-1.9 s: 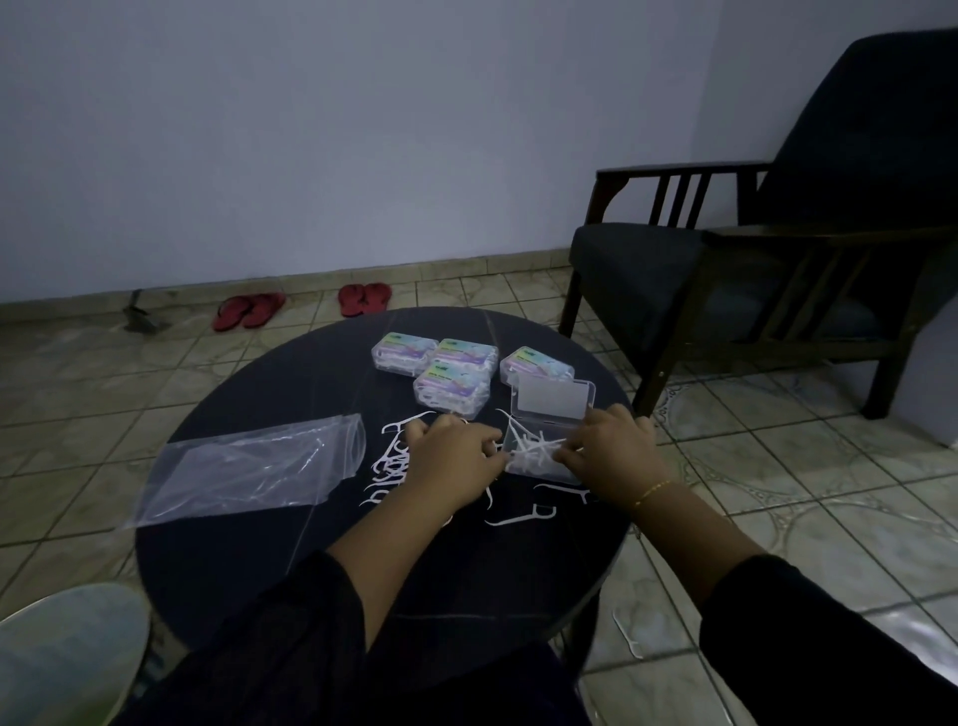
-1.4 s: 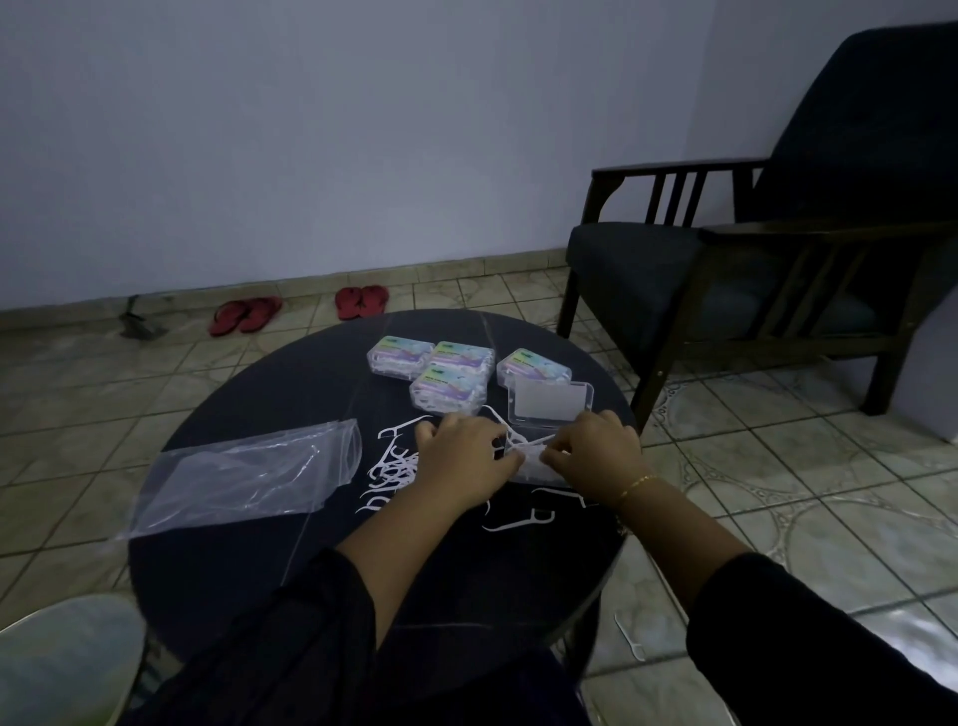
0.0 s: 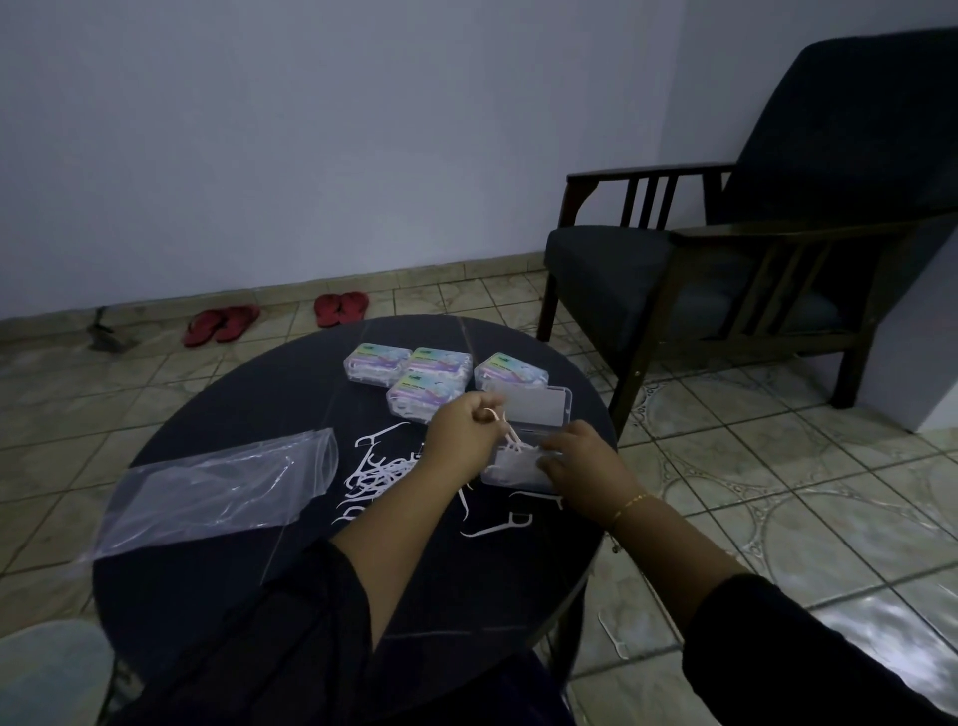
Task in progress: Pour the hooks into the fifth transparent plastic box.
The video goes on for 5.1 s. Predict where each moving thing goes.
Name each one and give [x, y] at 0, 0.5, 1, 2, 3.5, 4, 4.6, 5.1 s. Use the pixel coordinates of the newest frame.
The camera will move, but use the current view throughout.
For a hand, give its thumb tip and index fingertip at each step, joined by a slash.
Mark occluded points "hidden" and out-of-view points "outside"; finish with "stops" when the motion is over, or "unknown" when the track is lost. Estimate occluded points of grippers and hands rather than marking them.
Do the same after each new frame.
left hand: [505, 421]/[507, 399] [485, 403]/[483, 389] [533, 418]/[523, 422] [437, 528]/[442, 507] [442, 446]/[448, 419] [513, 449]/[511, 411] [502, 465]/[501, 437] [498, 460]/[494, 418]
right hand: [541, 455]/[534, 443] [539, 435]/[530, 413] [556, 427]/[540, 416] [511, 516]/[522, 504] [501, 435]/[514, 419] [554, 433]/[553, 420] [523, 461]/[530, 447] [521, 460]/[529, 426]

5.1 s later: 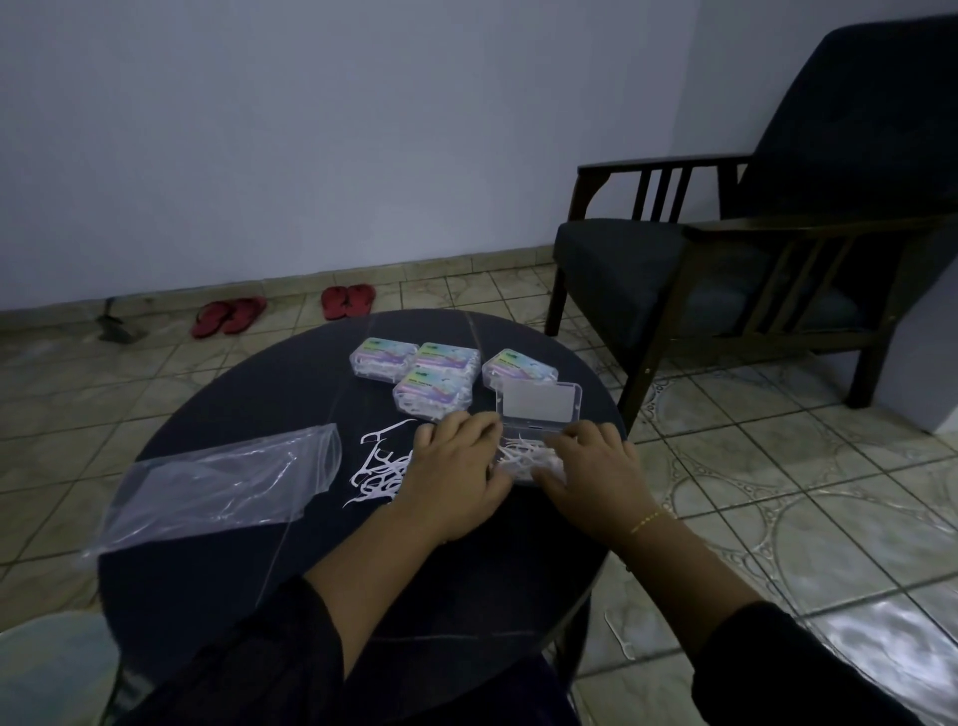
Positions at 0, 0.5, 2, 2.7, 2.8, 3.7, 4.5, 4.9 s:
bunch of white floss picks: [383, 470] [383, 470] [406, 497] [420, 461] [426, 453] [419, 480] stops
left hand: [506, 461]/[503, 416] [420, 534]/[406, 454] [418, 528]/[419, 522] [423, 412]/[426, 415] [429, 404]/[433, 410] [523, 431]/[521, 403] [419, 510]/[416, 459] [423, 507]/[407, 500]
right hand: [530, 460]/[538, 425] [439, 502]/[478, 489] [523, 449]/[538, 448] [553, 430]/[557, 420] [550, 430]/[554, 420] [560, 442]/[567, 410] [498, 520]/[493, 487] [461, 501]/[487, 493]

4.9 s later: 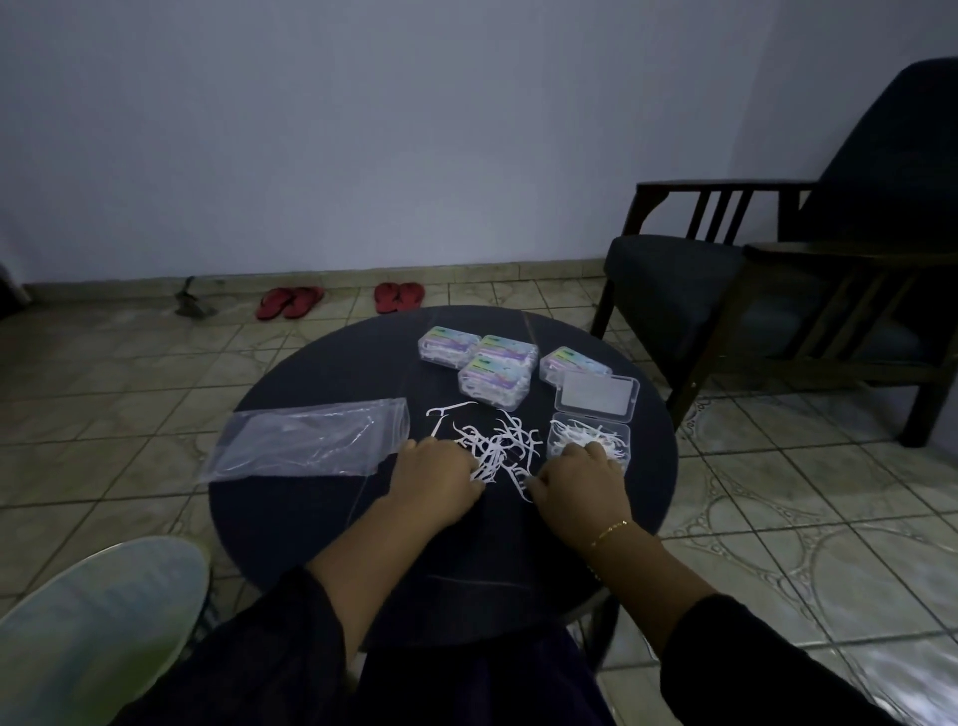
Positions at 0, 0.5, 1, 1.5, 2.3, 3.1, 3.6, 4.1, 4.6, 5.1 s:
bunch of white floss picks: [495, 449] [482, 456] [494, 444] [561, 422] [581, 425] [599, 434] [589, 437] stops
left hand: [485, 476]/[469, 470] [462, 477]/[443, 477] [472, 453]/[461, 453] [544, 418]/[545, 418] [563, 432]/[559, 414] [574, 431]/[598, 408] [570, 437]/[582, 409] [570, 444]/[579, 412] [561, 451]/[557, 422] [473, 445]/[483, 418]
right hand: [521, 473]/[542, 471] [524, 484]/[540, 478] [557, 455]/[575, 467] [612, 414]/[618, 396] [580, 435]/[593, 436] [596, 455]/[605, 441] [622, 433]/[616, 436] [653, 398]/[638, 399] [605, 427]/[599, 415] [558, 425]/[554, 418]

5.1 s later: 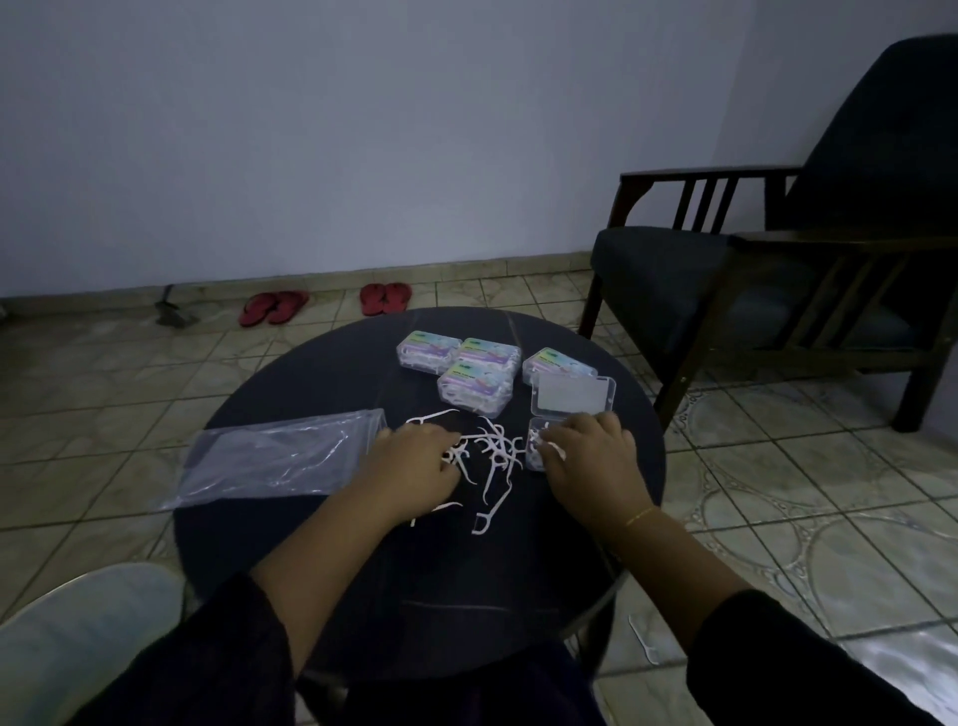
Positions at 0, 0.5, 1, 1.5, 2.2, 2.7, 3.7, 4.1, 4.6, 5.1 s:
left hand: [451, 458]/[462, 428] [443, 484]/[445, 488] [473, 461]/[441, 393] [464, 474]/[446, 458] [450, 498]/[426, 495] [438, 505]/[425, 507] [455, 489]/[435, 491] [445, 497]/[426, 485] [457, 502]/[454, 500] [456, 499]/[456, 497]
right hand: [539, 434]/[535, 426] [478, 491]/[495, 478] [475, 461]/[491, 413] [496, 480]/[493, 472] [518, 490]/[521, 485] [516, 494]/[535, 480] [575, 416]/[571, 417] [572, 486]/[575, 484] [564, 460]/[578, 456] [591, 432]/[590, 414]

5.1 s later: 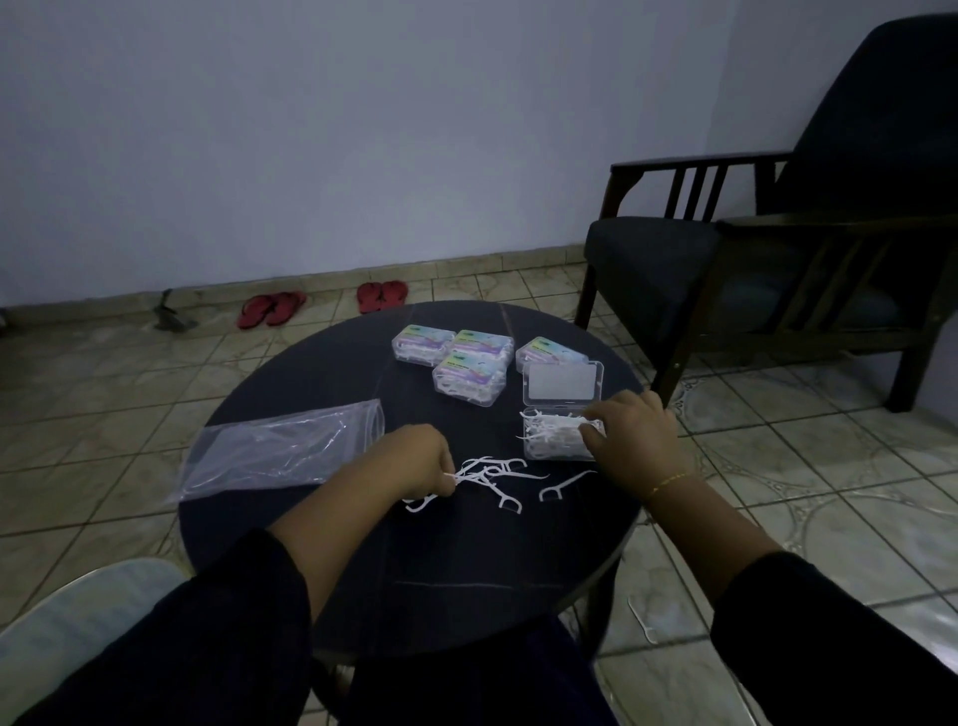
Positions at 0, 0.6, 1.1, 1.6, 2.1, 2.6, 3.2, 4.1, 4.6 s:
left hand: [453, 484]/[453, 482] [480, 421]/[482, 417] [558, 406]/[556, 410] [508, 424]/[526, 412] [391, 501]/[415, 494] [413, 506]/[423, 475] [460, 487]/[447, 463] [445, 506]/[429, 499] [465, 458]/[461, 458]
right hand: [582, 415]/[582, 399] [586, 416]/[585, 405] [606, 409]/[606, 404] [576, 431]/[572, 426] [547, 489]/[556, 475] [545, 456]/[556, 456] [489, 477]/[530, 459] [514, 489]/[526, 469] [557, 397]/[568, 400]

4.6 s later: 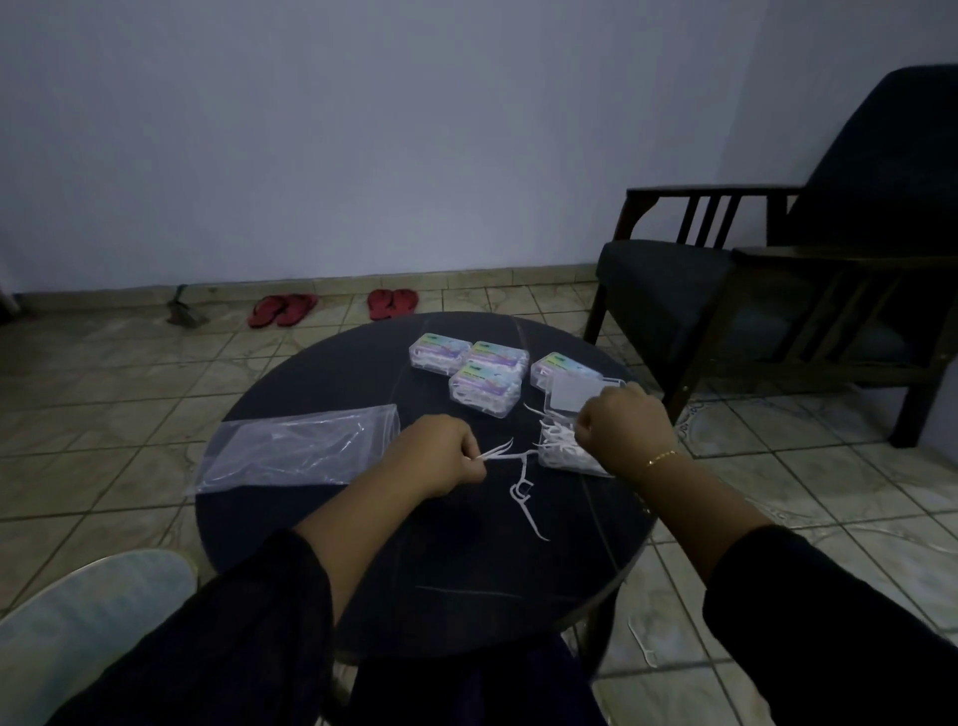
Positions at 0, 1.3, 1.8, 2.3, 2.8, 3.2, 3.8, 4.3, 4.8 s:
white floss pick: [522, 476] [522, 476] [522, 476] [522, 476] [522, 476] [502, 490] [524, 466] hidden hidden
left hand: [481, 466]/[478, 466] [551, 423]/[541, 397] [555, 426]/[561, 404] [550, 428]/[553, 402] [505, 464]/[528, 453] [484, 477]/[480, 481] [489, 472]/[486, 479] [561, 424]/[559, 423] [556, 444]/[541, 414]
right hand: [574, 411]/[584, 415] [605, 436]/[608, 410] [595, 436]/[606, 419] [591, 433]/[608, 410] [523, 506]/[536, 496] [550, 516]/[563, 498] [591, 439]/[605, 427] [610, 433]/[613, 413] [598, 439]/[602, 414]

